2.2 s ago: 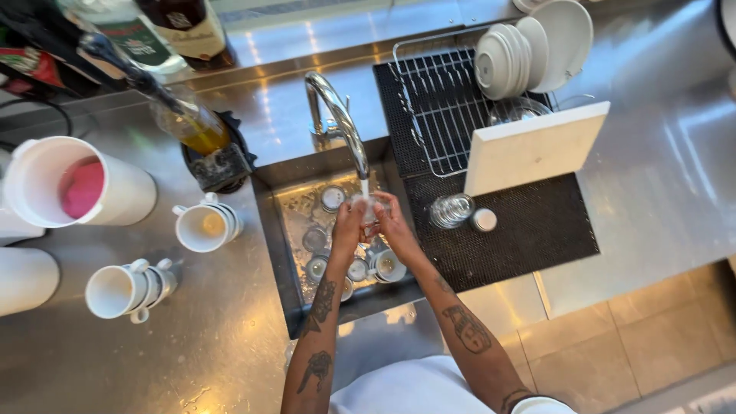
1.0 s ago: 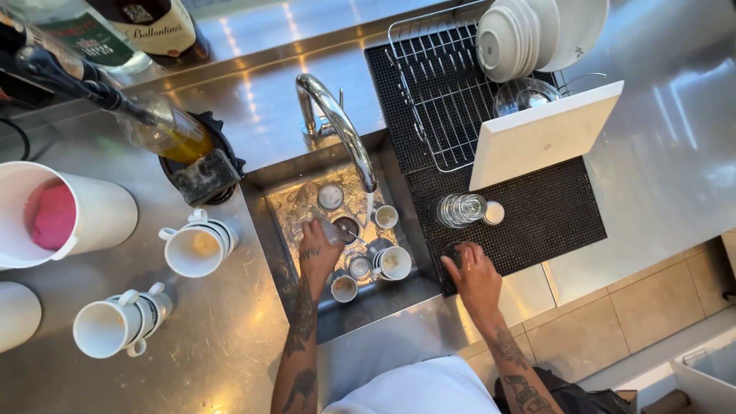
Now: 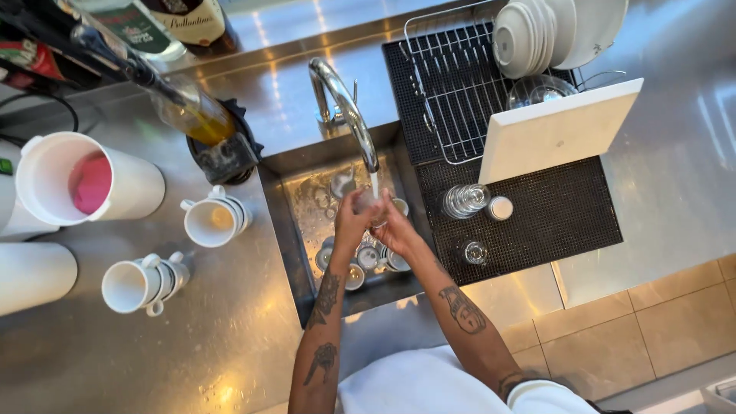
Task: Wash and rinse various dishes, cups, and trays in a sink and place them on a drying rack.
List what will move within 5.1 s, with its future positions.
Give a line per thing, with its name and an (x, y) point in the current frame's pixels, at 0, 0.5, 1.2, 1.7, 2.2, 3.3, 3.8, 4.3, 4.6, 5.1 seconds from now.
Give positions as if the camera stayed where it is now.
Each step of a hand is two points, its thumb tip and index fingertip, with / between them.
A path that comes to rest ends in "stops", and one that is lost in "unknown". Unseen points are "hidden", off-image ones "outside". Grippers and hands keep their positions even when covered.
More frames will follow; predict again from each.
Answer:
small clear glass: (370, 207) (456, 251) (474, 253) stops
small clear glass: (343, 185) (344, 184) (364, 208) (372, 197) (362, 195) (472, 251) (483, 256) stops
small clear glass: hidden hidden (341, 188) (341, 188) hidden (373, 205) (374, 202) (377, 203) (382, 202) (376, 202)
small clear glass: hidden hidden hidden hidden hidden hidden hidden (311, 223) (323, 224) (343, 219)
left hand: (385, 210)/(365, 192) (361, 207)/(342, 173) (365, 192)/(371, 203) (351, 197)/(332, 176) (347, 208)/(343, 179) (385, 216)/(363, 191) (368, 190)/(361, 183) (330, 222)/(303, 213) (324, 218)/(314, 219) (333, 217)/(334, 220)
right hand: (381, 190)/(374, 203) (444, 263)/(455, 237) (400, 229)/(407, 212) (391, 180)/(380, 194) (369, 187)/(377, 180) (468, 262)/(485, 247) (387, 195)/(392, 181) (388, 194)/(368, 210) (372, 198)/(384, 194) (390, 194)/(375, 205)

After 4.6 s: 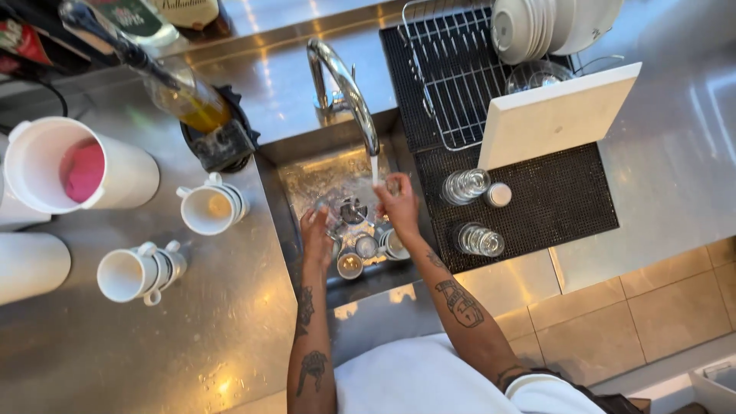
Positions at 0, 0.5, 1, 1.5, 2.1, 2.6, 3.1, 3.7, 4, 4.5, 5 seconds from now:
small clear glass: (384, 191) (377, 192) (455, 216) (487, 246) (495, 247) stops
small clear glass: (323, 215) (344, 210) (368, 200) (372, 193) (436, 231) (507, 251) stops
small clear glass: hidden hidden hidden hidden hidden (372, 250) (369, 227) (365, 198) (369, 207) (364, 216) (568, 196)
small clear glass: (329, 247) (329, 247) (329, 247) (329, 247) (329, 247) (338, 248) (326, 225) (313, 206) (324, 233) (329, 228) (351, 236)
small clear glass: hidden hidden hidden hidden hidden hidden (315, 223) (302, 211) (312, 237) (320, 229) (341, 236)
left hand: (325, 208)/(315, 209) (334, 207)/(335, 210) (352, 186)/(363, 197) (374, 196)/(366, 193) (453, 269)/(429, 212) (348, 258)/(331, 234) (329, 230)/(309, 224) (322, 214)/(297, 208) (332, 234)/(308, 230) (343, 233)/(317, 223) (363, 242)/(339, 227)
right hand: (375, 187)/(386, 182) (392, 183)/(377, 194) (444, 224)/(461, 206) (484, 255)/(498, 237) (433, 257)/(454, 217) (480, 267)/(518, 230) (353, 240)/(346, 217) (356, 202)/(367, 191) (370, 214)/(367, 192) (374, 228)/(376, 207) (555, 219)/(574, 191)

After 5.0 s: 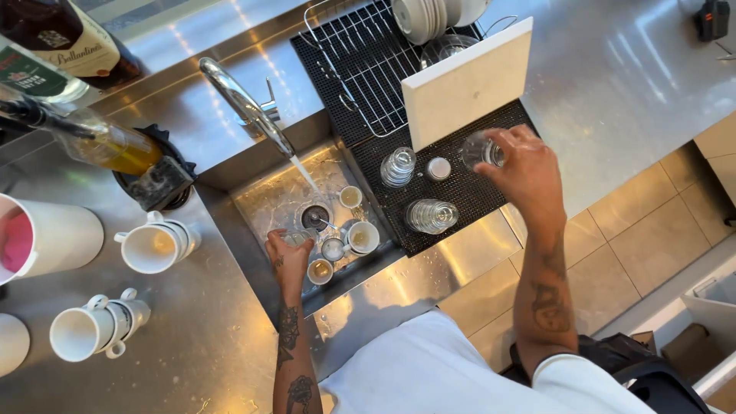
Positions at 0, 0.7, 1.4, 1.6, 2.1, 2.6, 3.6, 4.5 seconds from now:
small clear glass: (480, 151) (427, 174) stops
small clear glass: (299, 238) (318, 205) (310, 198) (313, 193) (311, 193) (454, 150) (434, 171) (434, 171)
small clear glass: (290, 240) (311, 217) (251, 204) (258, 222) (293, 221) (312, 195) (302, 196) (323, 203)
left hand: (312, 242)/(286, 233) (308, 198)/(304, 204) (272, 201)/(249, 203) (267, 212)/(255, 218) (274, 212)/(279, 217) (308, 185)/(310, 187) (281, 190)/(296, 192) (329, 261)/(314, 233)
right hand: (470, 175)/(480, 144) (456, 175)/(451, 158) (315, 184)/(308, 199) (320, 181)/(312, 195) (306, 208)/(317, 189) (435, 167)/(455, 142) (292, 213)/(301, 175) (314, 214)/(324, 188)

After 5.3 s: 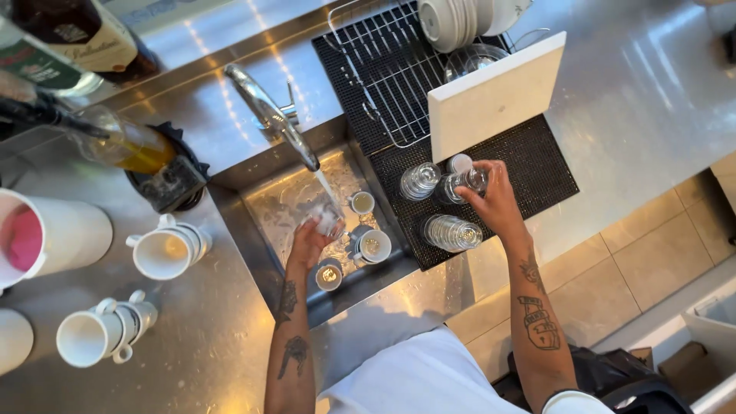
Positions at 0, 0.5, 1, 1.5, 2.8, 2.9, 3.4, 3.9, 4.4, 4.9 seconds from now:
small clear glass: (328, 221) (323, 197) (318, 202) (313, 197) (474, 175) stops
white handleless cup: (329, 276) (329, 276) (329, 276) (329, 276) (336, 208) (337, 198) (314, 198) (308, 198) (314, 213) (346, 230)
left hand: (319, 214)/(323, 204) (306, 188)/(321, 188) (314, 195)/(305, 192) (329, 212)/(303, 191) (333, 214)/(322, 199) (323, 196)/(326, 187) (293, 185)/(309, 179) (287, 191)/(314, 187) (319, 204)/(299, 195) (344, 261)/(332, 243)
right hand: (456, 188)/(478, 163) (401, 221)/(397, 208) (321, 202)/(326, 186) (324, 216)/(317, 186) (468, 193)/(468, 165) (469, 191)/(477, 157) (317, 216)/(315, 201) (318, 217)/(318, 204) (325, 231)/(325, 194) (346, 251)/(351, 204)

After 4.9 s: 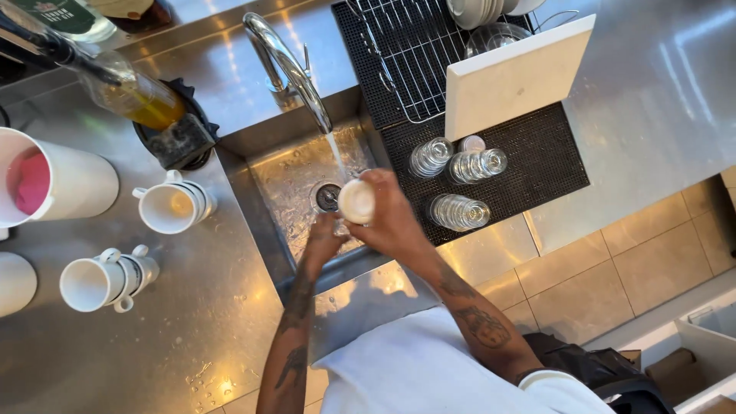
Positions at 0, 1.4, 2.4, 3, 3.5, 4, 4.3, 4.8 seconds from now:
white handleless cup: (358, 201) (532, 175) stops
white coffee mug: hidden (330, 174) (407, 35) (417, 64) stops
white coffee mug: hidden (364, 223) (369, 220) (348, 169) (333, 168) (382, 92) (409, 37) (427, 54)
white coffee mug: hidden hidden hidden (361, 219) (361, 219) (370, 221) (363, 205) (347, 168)
left hand: (349, 239)/(339, 221) (331, 190)/(319, 197) (373, 233)/(385, 209) (327, 157)/(349, 164) (353, 180)/(313, 155) (371, 215)/(348, 195) (369, 231)/(376, 211) (346, 174)/(331, 166)
right hand: (355, 223)/(364, 175) (343, 176)/(338, 159) (395, 51)/(426, 12) (377, 63)/(386, 63) (336, 169)/(327, 166) (359, 94)/(399, 67) (393, 40)/outside (395, 82)/(405, 70)

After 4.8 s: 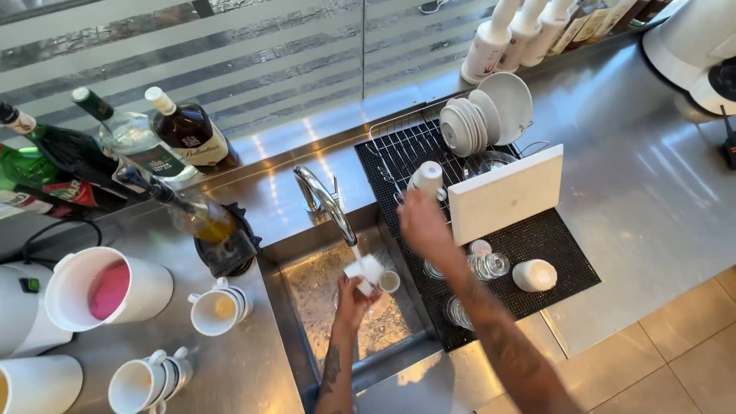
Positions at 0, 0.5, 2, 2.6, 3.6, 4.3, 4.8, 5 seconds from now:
white coffee mug: (365, 273) (353, 265) (434, 165) stops
small white espresso cup: (389, 281) hidden (376, 286) (380, 283) (534, 249) stops
white coffee-stained mug: (213, 312) (213, 312) (213, 312) (213, 312) (239, 316) (351, 277) (355, 273) (369, 275)
stack of two white mugs: (240, 302) (240, 302) (240, 302) (240, 302) (262, 312) (350, 309) (340, 337) (338, 337)
left hand: (363, 278)/(350, 271) (368, 270)/(341, 256) (373, 288)/(374, 291) (355, 329)/(351, 324) (275, 316)/(225, 321) (359, 295)/(352, 273) (339, 315)/(333, 308) (337, 314)/(330, 308)
right hand: (400, 204)/(408, 195) (364, 248)/(358, 265) (402, 194)/(410, 180) (378, 287)/(394, 272) (518, 296)/(518, 294) (352, 293)/(358, 292) (361, 268)/(358, 271) (364, 295)/(367, 289)

